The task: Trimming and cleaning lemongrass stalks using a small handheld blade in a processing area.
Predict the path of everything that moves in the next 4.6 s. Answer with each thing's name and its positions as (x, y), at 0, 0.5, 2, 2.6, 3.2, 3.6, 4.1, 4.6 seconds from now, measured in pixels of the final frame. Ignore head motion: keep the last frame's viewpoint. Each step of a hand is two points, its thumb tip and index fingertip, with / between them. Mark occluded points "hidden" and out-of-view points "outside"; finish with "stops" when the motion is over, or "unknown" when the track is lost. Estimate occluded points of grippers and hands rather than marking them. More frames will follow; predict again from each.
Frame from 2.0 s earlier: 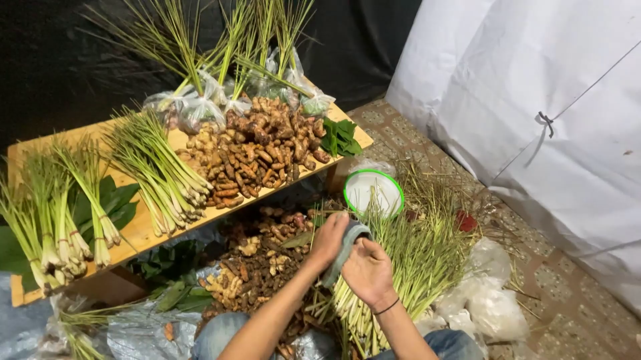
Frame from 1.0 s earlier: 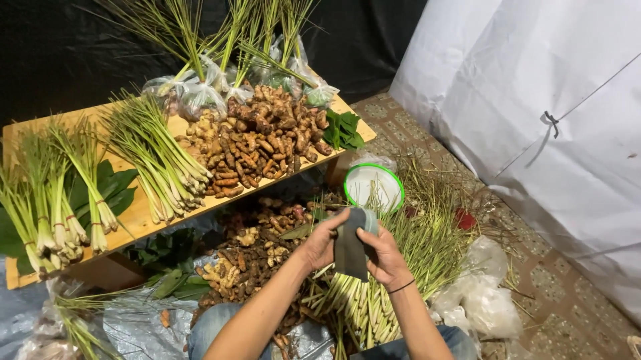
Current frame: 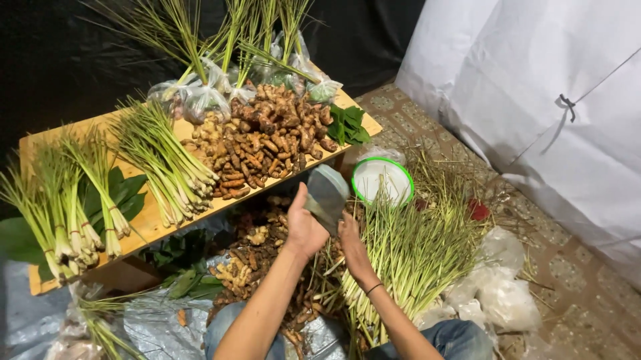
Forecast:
grey-blue cloth: (327, 198) (345, 203) (321, 216) (313, 218) (313, 213) (310, 210) stops
left hand: (301, 179)/(329, 177) (336, 190)/(343, 192) (313, 196)/(319, 199) (302, 198)/(310, 201) (299, 202)/(313, 201) (296, 198)/(312, 198) (296, 195)/(305, 197) (297, 197)/(311, 197)
right hand: (345, 226)/(342, 209) (347, 221)/(342, 222) (372, 265)/(367, 265) (349, 269)/(347, 267) (348, 257)/(344, 258) (339, 262)/(341, 267) (350, 264)/(348, 255) (343, 245)/(346, 247)

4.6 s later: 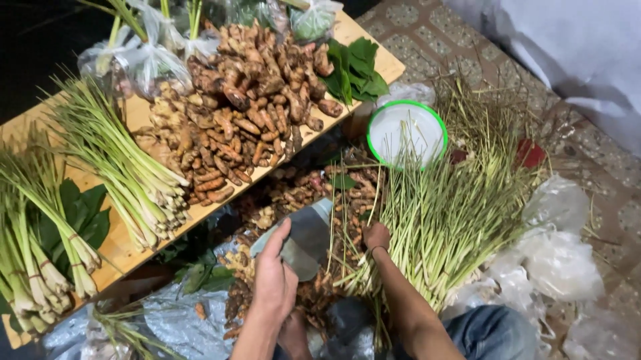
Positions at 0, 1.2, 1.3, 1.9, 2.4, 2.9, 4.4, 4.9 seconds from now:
grey-blue cloth: (303, 238) (372, 261) (375, 269) (344, 259) (371, 280) (370, 278) (363, 280) (359, 273)
single lemongrass stalk: (377, 196) (389, 207) (382, 228) (326, 208) (365, 213) (355, 218) (390, 201) (382, 193)
left hand: (282, 227)/(305, 220) (397, 263)/(388, 254) (401, 262)/(390, 261) (357, 253)/(356, 237) (380, 267)/(388, 265) (375, 271)/(388, 263) (389, 291)/(394, 276) (399, 279)/(392, 274)
right hand: (365, 228)/(369, 228) (398, 274)/(384, 270) (392, 281)/(379, 277) (391, 299)/(383, 279) (392, 298)/(381, 303) (386, 300)/(389, 307) (385, 295)/(384, 302) (387, 281)/(390, 293)

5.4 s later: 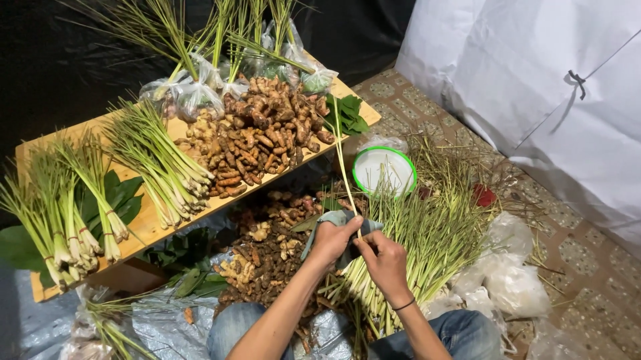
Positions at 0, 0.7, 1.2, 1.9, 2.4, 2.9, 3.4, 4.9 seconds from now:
grey-blue cloth: (340, 227) (322, 212) (312, 206) (299, 204) (288, 204) (287, 199) (341, 216) (346, 231)
single lemongrass stalk: (343, 168) (318, 175) (311, 189) (331, 210) (362, 218) (453, 161) (324, 158) (352, 159)
left hand: (361, 222)/(357, 228) (330, 200)/(332, 204) (312, 189)/(316, 193) (296, 185)/(302, 197) (280, 181)/(285, 187) (270, 178)/(285, 185) (341, 191)/(350, 204) (358, 217)/(355, 217)
right hand: (358, 240)/(363, 246) (354, 256)/(358, 259) (367, 261)/(370, 263) (399, 259)/(399, 259) (431, 250)/(428, 248) (481, 232)/(482, 230) (369, 217)/(371, 218) (358, 201)/(356, 185)

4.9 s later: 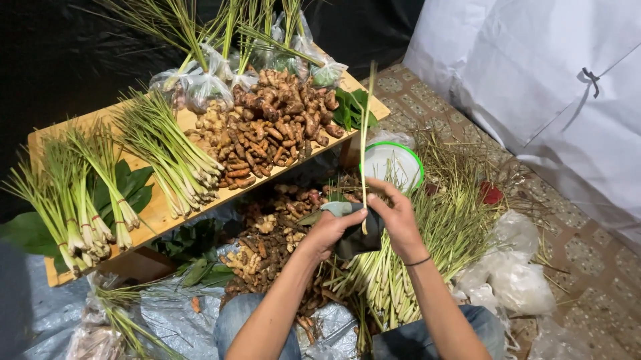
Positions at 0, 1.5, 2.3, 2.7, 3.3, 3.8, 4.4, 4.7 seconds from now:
grey-blue cloth: (355, 227) (348, 219) (347, 220) (338, 222) (337, 228) (339, 224) (345, 212) (335, 222)
single lemongrass stalk: (363, 155) (351, 140) (355, 144) (335, 148) (343, 149) (337, 153) (339, 145) (359, 146)
left hand: (368, 213)/(364, 213) (360, 210)/(356, 211) (360, 212)/(357, 210) (365, 214)/(357, 214) (360, 217)/(354, 214) (358, 213)/(354, 210) (352, 211)/(356, 212) (359, 213)/(359, 230)
right hand: (368, 197)/(367, 181) (365, 223)/(361, 224) (360, 225)/(358, 224) (360, 227)/(358, 227) (360, 227)/(357, 229) (374, 220)/(372, 212) (362, 224)/(355, 227) (361, 218)/(361, 222)

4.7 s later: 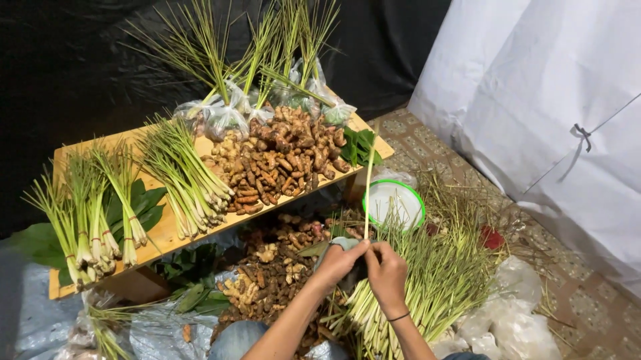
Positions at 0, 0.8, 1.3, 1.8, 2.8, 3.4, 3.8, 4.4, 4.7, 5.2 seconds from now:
grey-blue cloth: (343, 250) (330, 243) (331, 243) (327, 245) (314, 242) (305, 234) (300, 229) (297, 229) (295, 229) (288, 231)
single lemongrass stalk: (369, 180) (312, 189) (313, 180) (300, 190) (303, 206) (317, 221) (332, 233) (349, 238) (357, 239) (371, 237)
left hand: (366, 243)/(365, 259) (342, 230)/(343, 241) (347, 239)/(346, 247) (339, 234)/(340, 241) (321, 224)/(323, 229) (313, 217)/(312, 226) (305, 211)/(295, 226) (301, 210)/(290, 226) (298, 212)/(297, 219) (288, 209)/(287, 217)
right hand: (368, 248)/(367, 252) (353, 254)/(357, 254) (352, 251)/(356, 255) (347, 251)/(350, 247) (358, 262)/(357, 259) (376, 269)/(375, 273) (396, 276)/(394, 278) (419, 277)/(416, 277) (428, 274)/(424, 272) (448, 269)/(444, 263)

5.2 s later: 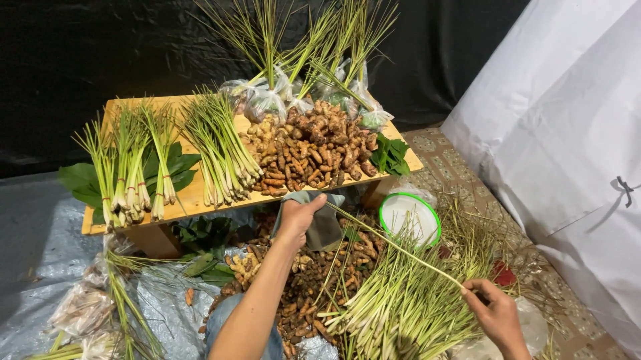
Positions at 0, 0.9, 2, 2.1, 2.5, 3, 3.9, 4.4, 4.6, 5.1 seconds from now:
grey-blue cloth: (317, 220) (341, 224) (323, 209) (322, 208) (325, 209) (321, 210) (310, 204) (289, 199) (279, 195) (271, 188)
single lemongrass stalk: (395, 245) (357, 177) (311, 157) (309, 157) (314, 154) (317, 150) (297, 150) (288, 142) (282, 141) (260, 139)
left hand: (323, 200)/(319, 207) (355, 213)/(359, 220) (337, 198)/(333, 217) (337, 197)/(332, 215) (339, 199)/(334, 213) (335, 195)/(333, 210) (327, 196)/(323, 204) (293, 182)/(293, 195) (285, 181)/(287, 194) (281, 181)/(275, 192)
right hand: (465, 295)/(461, 288) (379, 238)/(377, 236) (347, 213)/(337, 221) (346, 215)/(337, 222) (339, 216)/(334, 224) (338, 212)/(331, 222) (326, 210)/(322, 214) (308, 198)/(307, 197) (301, 184)/(299, 186) (279, 167)/(281, 166)

